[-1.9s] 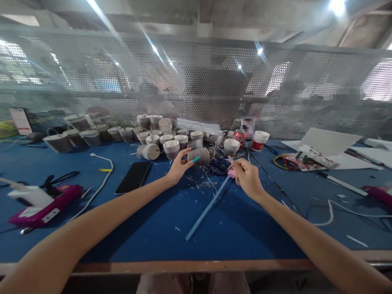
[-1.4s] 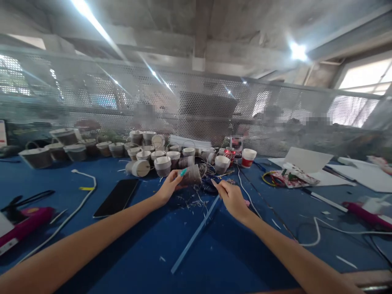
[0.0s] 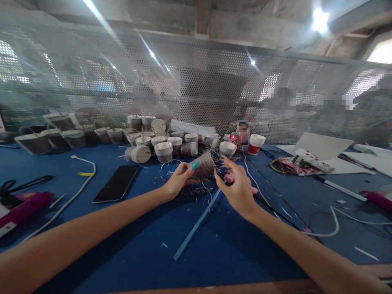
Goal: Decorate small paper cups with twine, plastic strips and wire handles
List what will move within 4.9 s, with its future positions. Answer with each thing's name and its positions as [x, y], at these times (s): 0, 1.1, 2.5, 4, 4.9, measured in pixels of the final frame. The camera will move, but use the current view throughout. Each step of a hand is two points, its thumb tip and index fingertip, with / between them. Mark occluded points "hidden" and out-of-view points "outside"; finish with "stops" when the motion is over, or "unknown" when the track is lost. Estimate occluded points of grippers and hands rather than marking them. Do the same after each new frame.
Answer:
twine-wrapped paper cup: [203, 166] [201, 163] [203, 167] [203, 163] [212, 179]
left hand: [196, 167]/[192, 170] [191, 161]/[190, 166] [191, 165]/[202, 168] [192, 165]/[197, 166] [200, 182]/[201, 188]
right hand: [219, 175]/[223, 160] [234, 164]/[232, 160] [216, 177]/[213, 178] [215, 175]/[217, 167] [211, 179]/[210, 172]

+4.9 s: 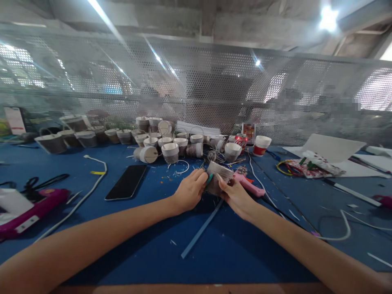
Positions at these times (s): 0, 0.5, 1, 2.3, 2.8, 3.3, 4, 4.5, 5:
twine-wrapped paper cup: [218, 178] [226, 163] [210, 169] [195, 163] [193, 165] [202, 175] stops
pink hot glue gun: [247, 184] [247, 184] [247, 184] [272, 174] [283, 188] hidden hidden [303, 199] [303, 199]
left hand: [206, 182]/[207, 187] [195, 165]/[191, 156] [205, 178]/[200, 159] [184, 153]/[194, 156] [184, 155]/[191, 155] [205, 172]/[202, 163] [184, 145]/[180, 137] [192, 116]/[193, 115] [193, 120]/[193, 118]
right hand: [218, 178]/[216, 172] [237, 162]/[226, 162] [217, 181]/[208, 181] [274, 172]/[288, 165] [279, 179]/[288, 176] [223, 161]/[234, 165] [239, 127]/[238, 132] [272, 123]/[272, 132] [272, 121]/[273, 130]

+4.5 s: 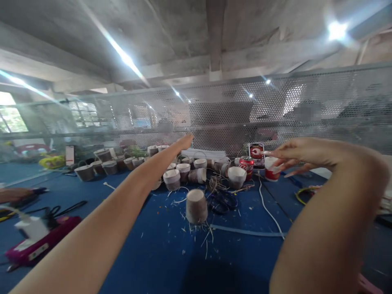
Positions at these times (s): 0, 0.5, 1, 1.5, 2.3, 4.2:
translucent white plastic sheet: [205, 154] [206, 153] [200, 116] [187, 112] [183, 133] [199, 136]
left hand: [195, 143]/[196, 141] [197, 146]/[198, 144] [180, 128]/[185, 125] [189, 124]/[185, 112] [187, 139]/[193, 136] [173, 154]/[180, 146]
right hand: [265, 151]/[270, 159] [266, 148]/[272, 158] [240, 153]/[247, 161] [237, 126]/[234, 129] [194, 163]/[196, 149] [226, 130]/[230, 126]

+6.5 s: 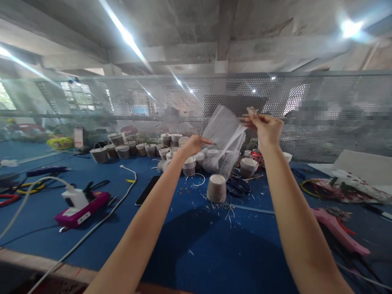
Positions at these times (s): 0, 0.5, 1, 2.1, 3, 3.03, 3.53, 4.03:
translucent white plastic sheet: [222, 139] [183, 121] [190, 120] [208, 145] [215, 139] [215, 139] [208, 127] [211, 128]
blue-handled scissors: [237, 186] [237, 186] [237, 186] [237, 186] [244, 176] [244, 176] [258, 171] [256, 175]
left hand: [202, 147]/[211, 144] [186, 134]/[183, 123] [196, 133]/[193, 125] [210, 148]/[209, 138] [207, 135]/[207, 128] [206, 135]/[207, 128] [196, 124]/[196, 116] [201, 125]/[201, 117]
right hand: [253, 111]/[247, 116] [251, 128]/[250, 138] [237, 132]/[238, 138] [240, 139]/[250, 137] unknown

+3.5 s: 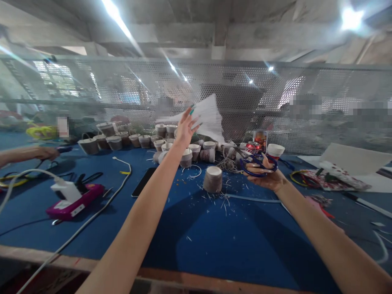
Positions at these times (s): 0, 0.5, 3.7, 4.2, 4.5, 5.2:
translucent white plastic sheet: [205, 118] [209, 119] [217, 137] [219, 132] [221, 132] [222, 133]
blue-handled scissors: [254, 163] [252, 166] [260, 135] [240, 176] stops
left hand: [193, 115]/[192, 106] [198, 116]/[198, 108] [211, 128]/[208, 122] [218, 125]/[213, 120] [220, 122]/[216, 117] [224, 123]/[223, 120]
right hand: [257, 157]/[255, 169] [249, 162]/[244, 170] [266, 116]/[244, 144] [238, 172]/[234, 183] stops

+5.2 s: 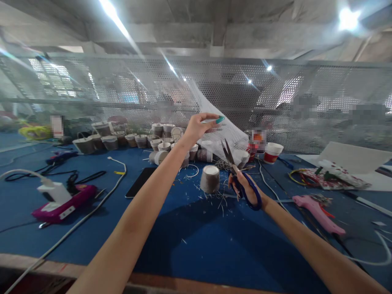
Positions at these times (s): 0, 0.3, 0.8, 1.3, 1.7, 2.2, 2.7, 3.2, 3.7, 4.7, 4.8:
left hand: [220, 121]/[219, 118] [221, 122]/[222, 120] [222, 127]/[224, 123] [222, 131]/[225, 123] [222, 132]/[226, 123] [224, 130]/[224, 122] [225, 130]/[223, 123] [226, 132]/[225, 125] [226, 132]/[225, 125] [223, 127]/[223, 124] [223, 127]/[223, 124]

